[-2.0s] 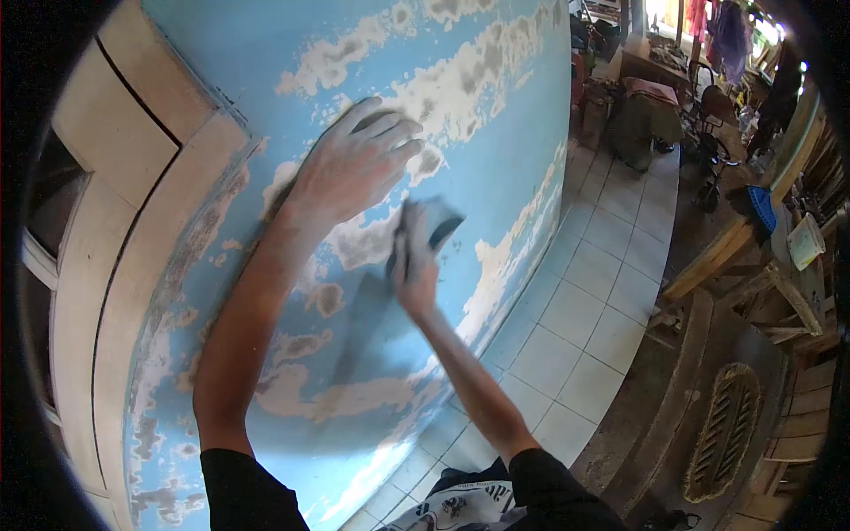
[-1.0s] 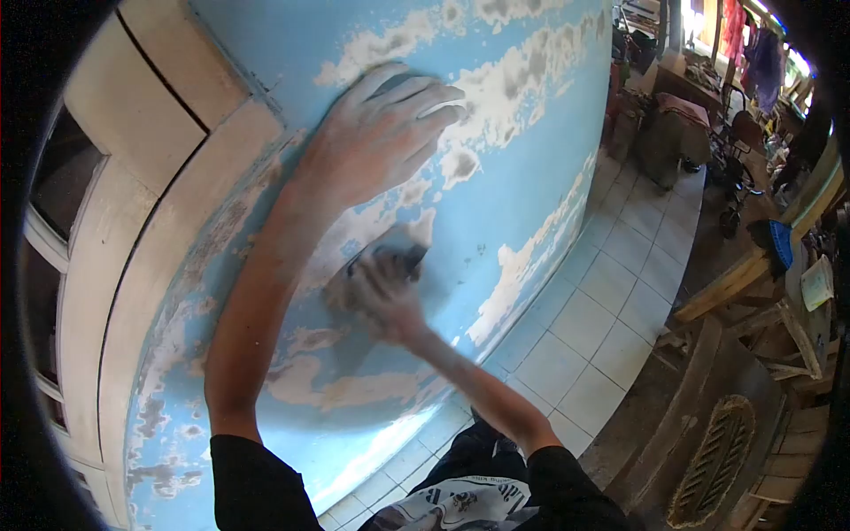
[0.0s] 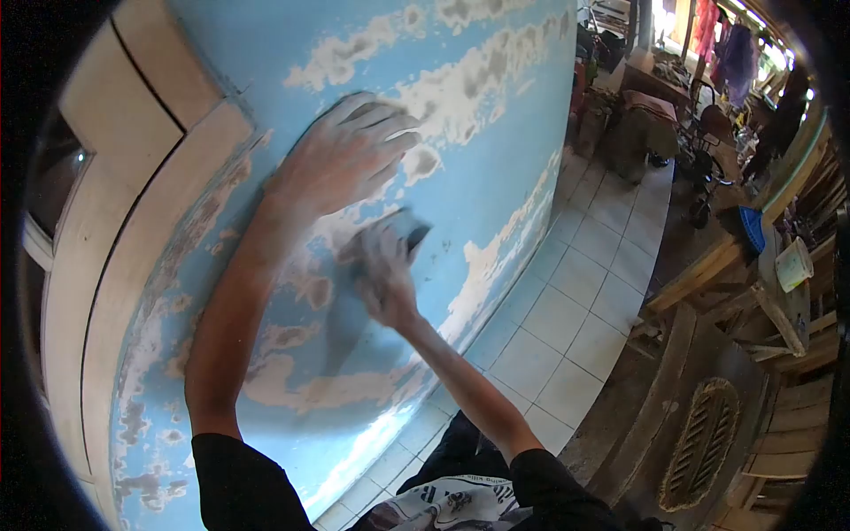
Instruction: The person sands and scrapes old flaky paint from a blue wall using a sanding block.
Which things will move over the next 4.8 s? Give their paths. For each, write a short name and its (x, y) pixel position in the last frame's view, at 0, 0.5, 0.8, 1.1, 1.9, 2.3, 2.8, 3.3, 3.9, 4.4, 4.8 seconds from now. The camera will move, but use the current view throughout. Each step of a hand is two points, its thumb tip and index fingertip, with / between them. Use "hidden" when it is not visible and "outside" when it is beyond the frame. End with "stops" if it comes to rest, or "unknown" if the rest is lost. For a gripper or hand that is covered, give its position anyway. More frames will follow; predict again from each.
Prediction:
folded dark gray sandpaper: (396, 238) (448, 183) (431, 208) (466, 164) (495, 34) (499, 12) (452, 83) (430, 64) (448, 49) (371, 124) (424, 48)
left hand: (394, 155)/(409, 134) (392, 157)/(408, 136) (391, 167)/(410, 141) (403, 139)/(418, 116) outside outside outside outside outside (370, 2)/outside (371, 8)/outside
right hand: (358, 279)/(370, 233) (410, 200)/(424, 171) (392, 238)/(405, 199) (434, 164)/(456, 139) (458, 52)/(466, 22) (456, 34)/(462, 4) (400, 121)/(409, 74) (404, 128)/(399, 78) (422, 101)/(425, 58) (398, 137)/(380, 112) (405, 88)/(403, 63)

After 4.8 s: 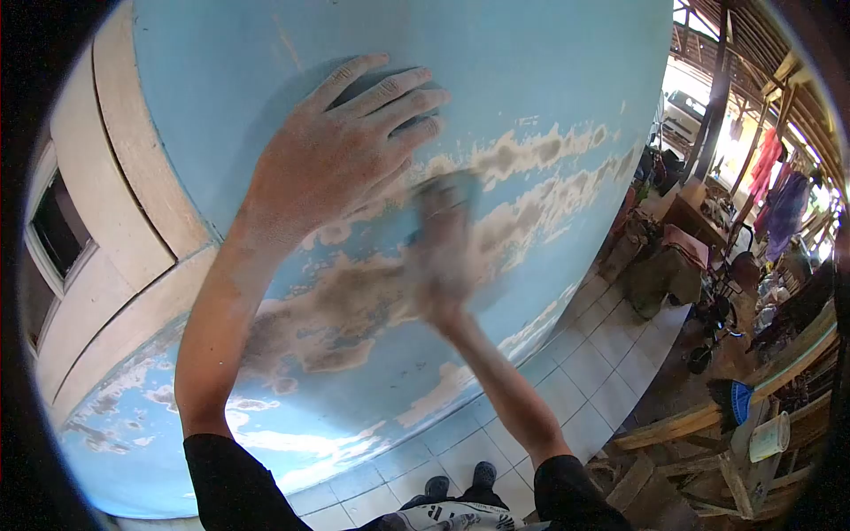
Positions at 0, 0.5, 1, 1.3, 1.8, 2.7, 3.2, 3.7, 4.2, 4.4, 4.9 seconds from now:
folded dark gray sandpaper: (446, 200) (371, 247) (370, 255) (403, 233) (450, 227) (441, 246) (424, 243) (460, 231) (399, 255) (418, 260) (441, 246)
left hand: (393, 150)/(424, 119) (407, 147)/(432, 115) (414, 145)/(431, 115) (427, 151)/(436, 119) (486, 256)/(452, 225) (469, 223)/(413, 217) (467, 217)/(400, 226) (495, 207)/(433, 207) (445, 223)/(396, 245) (456, 229)/(388, 242) (481, 225)/(410, 241)
right hand: (411, 243)/(419, 212) (396, 283)/(404, 249) (394, 303)/(376, 264) (399, 292)/(394, 260) (440, 273)/(430, 236) (495, 162)/(472, 141) (462, 120)/(447, 111) (434, 124)/(425, 113) (429, 129)/(424, 131) (427, 137)/(417, 133) (410, 138)/(409, 134)

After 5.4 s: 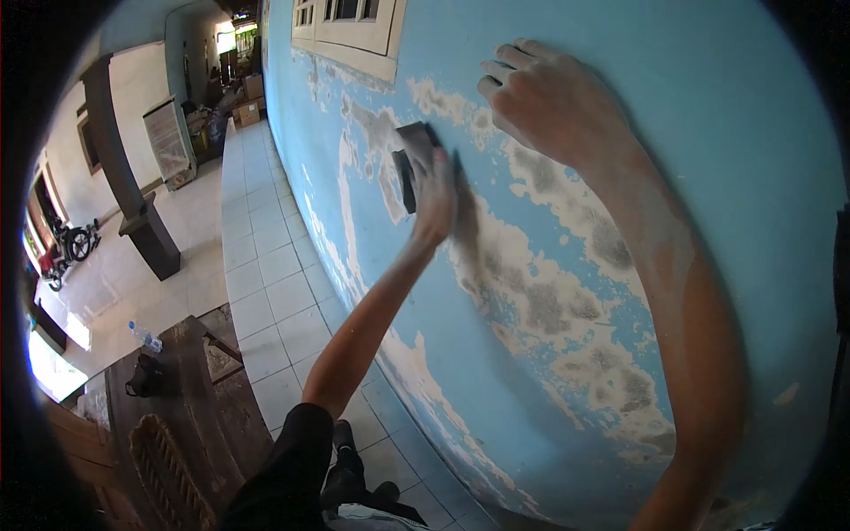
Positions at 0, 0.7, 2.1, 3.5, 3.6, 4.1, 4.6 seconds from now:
folded dark gray sandpaper: (416, 162) (422, 163) (452, 144) (455, 159) (422, 141) (417, 130) (427, 99)
left hand: (442, 160)/(457, 158) (441, 163)/(441, 159) (461, 179)/(473, 143) (469, 199)/(472, 149) (445, 155)/(442, 139) (445, 150)/(431, 112) (449, 131)/(452, 89)
right hand: (509, 109)/(509, 91) (499, 111)/(488, 68) (501, 115)/(499, 83) (490, 101)/(501, 93) (496, 104)/(503, 93) (500, 95)/(501, 86) (507, 103)/(507, 87)

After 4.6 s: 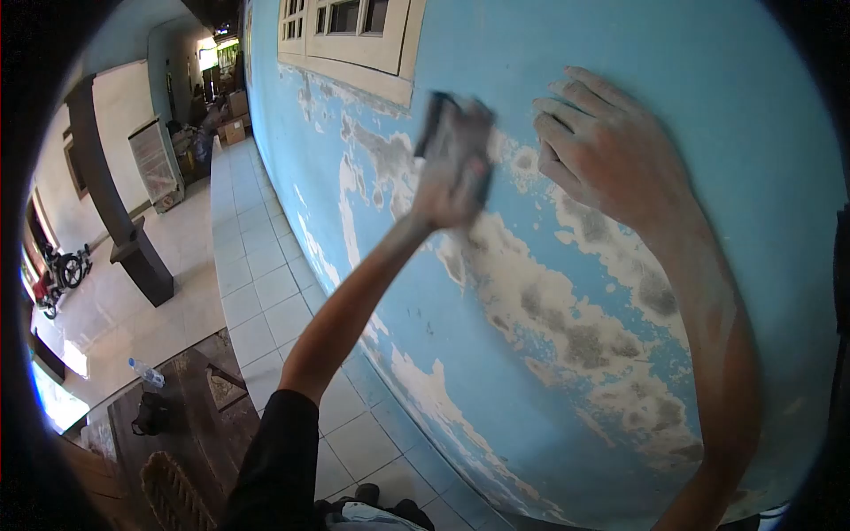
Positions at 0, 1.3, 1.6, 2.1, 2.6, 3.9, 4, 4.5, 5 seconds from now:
folded dark gray sandpaper: (454, 130) (484, 124) (532, 187) (453, 120) (469, 101) (421, 131) (433, 178) (465, 204) (439, 177)
left hand: (482, 168)/(478, 118) (520, 170)/(505, 128) (544, 244)/(551, 183) (477, 144)/(478, 131) (500, 121)/(492, 107) (451, 168)/(432, 142) (453, 192)/(439, 159) (501, 236)/(479, 176) (459, 188)/(456, 172)
right hand: (552, 145)/(552, 126) (587, 86)/(594, 81) (581, 91)/(588, 86) (567, 92)/(557, 60) (564, 95)/(564, 67) (561, 99)/(562, 76) (561, 99)/(563, 76) (560, 108)/(563, 89) (556, 108)/(559, 91)

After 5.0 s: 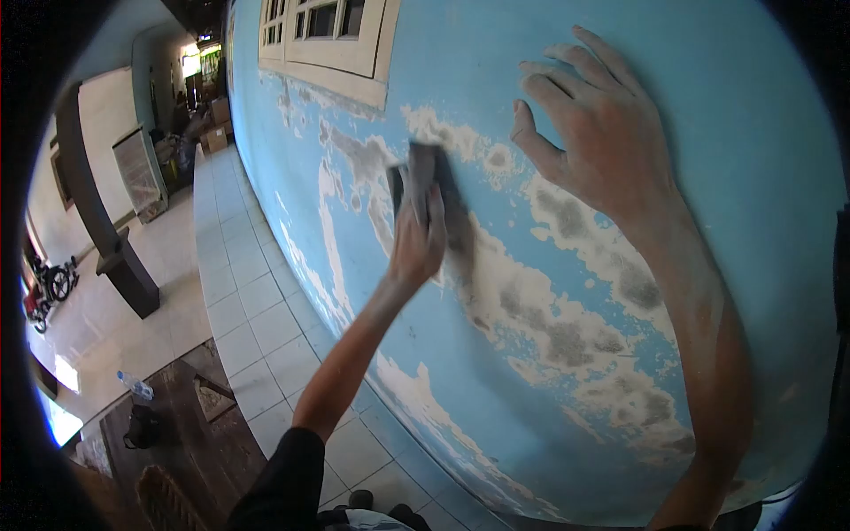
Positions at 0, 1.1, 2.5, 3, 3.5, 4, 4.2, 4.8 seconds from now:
folded dark gray sandpaper: (414, 179) (407, 166) (496, 188) (540, 239) (503, 200) (522, 198) (501, 273) (508, 232)
left hand: (434, 190)/(432, 173) (430, 182)/(430, 136) (527, 248)/(537, 191) (550, 299)/(578, 255) (535, 248)/(534, 192) (558, 252)/(560, 188) (532, 306)/(535, 249) (541, 268)/(540, 212)
right hand: (526, 104)/(530, 87) (523, 103)/(537, 101) (525, 92)/(540, 90) (533, 83)/(536, 69) (528, 85)/(534, 73) (528, 91)/(534, 76) (524, 91)/(529, 79) (527, 95)/(530, 88)

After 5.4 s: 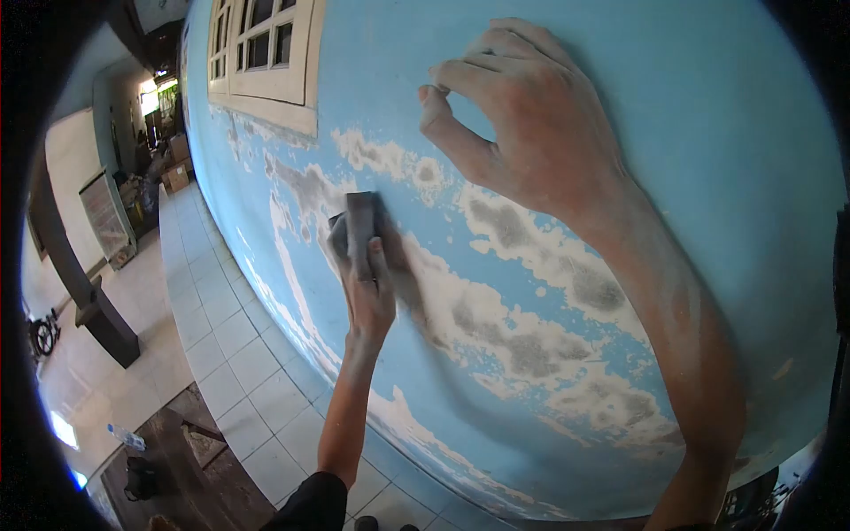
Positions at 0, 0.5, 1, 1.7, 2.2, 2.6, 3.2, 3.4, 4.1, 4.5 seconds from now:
folded dark gray sandpaper: (355, 231) (381, 230) (426, 215) (548, 276) (493, 227) (526, 252) (479, 231) (522, 272) (551, 246) (532, 251)
left hand: (372, 236)/(358, 204) (414, 249)/(390, 214) (473, 248)/(446, 196) (565, 332)/(571, 266) (540, 269)/(509, 211) (578, 307)/(536, 227) (542, 268)/(504, 203) (560, 327)/(530, 253) (584, 309)/(580, 228) (571, 300)/(556, 225)
right hand: (434, 99)/(445, 86) (429, 100)/(469, 105) (435, 93)/(451, 90) (678, 122)/(670, 87) (680, 98)/(695, 92) (687, 100)/(701, 89) (694, 94)/(702, 90) (691, 93)/(700, 89) (688, 88)/(698, 89) (695, 95)/(702, 94)

